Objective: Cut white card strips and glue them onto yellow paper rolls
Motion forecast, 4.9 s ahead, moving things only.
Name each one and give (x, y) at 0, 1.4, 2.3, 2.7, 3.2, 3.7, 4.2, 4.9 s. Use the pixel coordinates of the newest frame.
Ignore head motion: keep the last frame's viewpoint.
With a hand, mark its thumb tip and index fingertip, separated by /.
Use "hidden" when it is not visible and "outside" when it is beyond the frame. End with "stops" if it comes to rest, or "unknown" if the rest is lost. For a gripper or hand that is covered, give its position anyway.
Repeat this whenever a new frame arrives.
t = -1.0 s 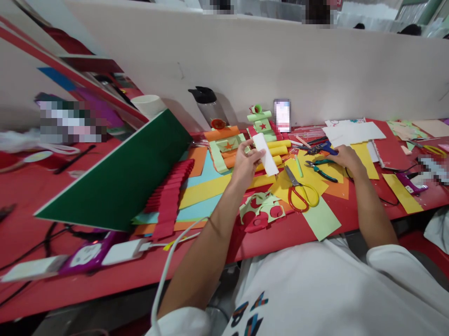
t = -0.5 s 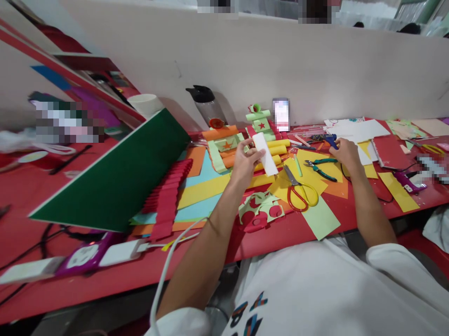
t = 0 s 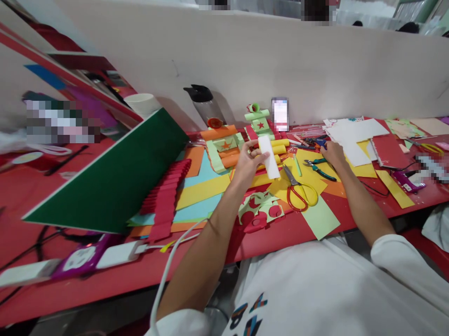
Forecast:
white card strip: (269, 157) (287, 131) (311, 135) (311, 136) (306, 140) (302, 148) (297, 153) (296, 155)
yellow paper roll: (276, 160) (276, 160) (273, 161) (276, 158) (268, 158) (264, 160) (267, 160) (270, 162)
left hand: (269, 155)/(258, 142) (259, 143)/(249, 136) (268, 168)/(269, 159) (271, 166)/(273, 158) (269, 166)/(266, 156) (265, 166)/(262, 156) (267, 168)/(264, 155) (268, 169)/(266, 156)
right hand: (322, 147)/(324, 148) (299, 140)/(307, 132) (323, 138)/(330, 127) (322, 138)/(329, 127) (319, 142)/(325, 132) (315, 149)/(321, 136) (310, 152)/(314, 140) (306, 155)/(310, 142)

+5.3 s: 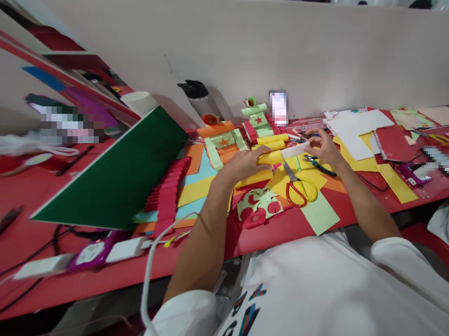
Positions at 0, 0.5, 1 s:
left hand: (271, 167)/(268, 152) (275, 168)/(273, 157) (278, 170)/(273, 162)

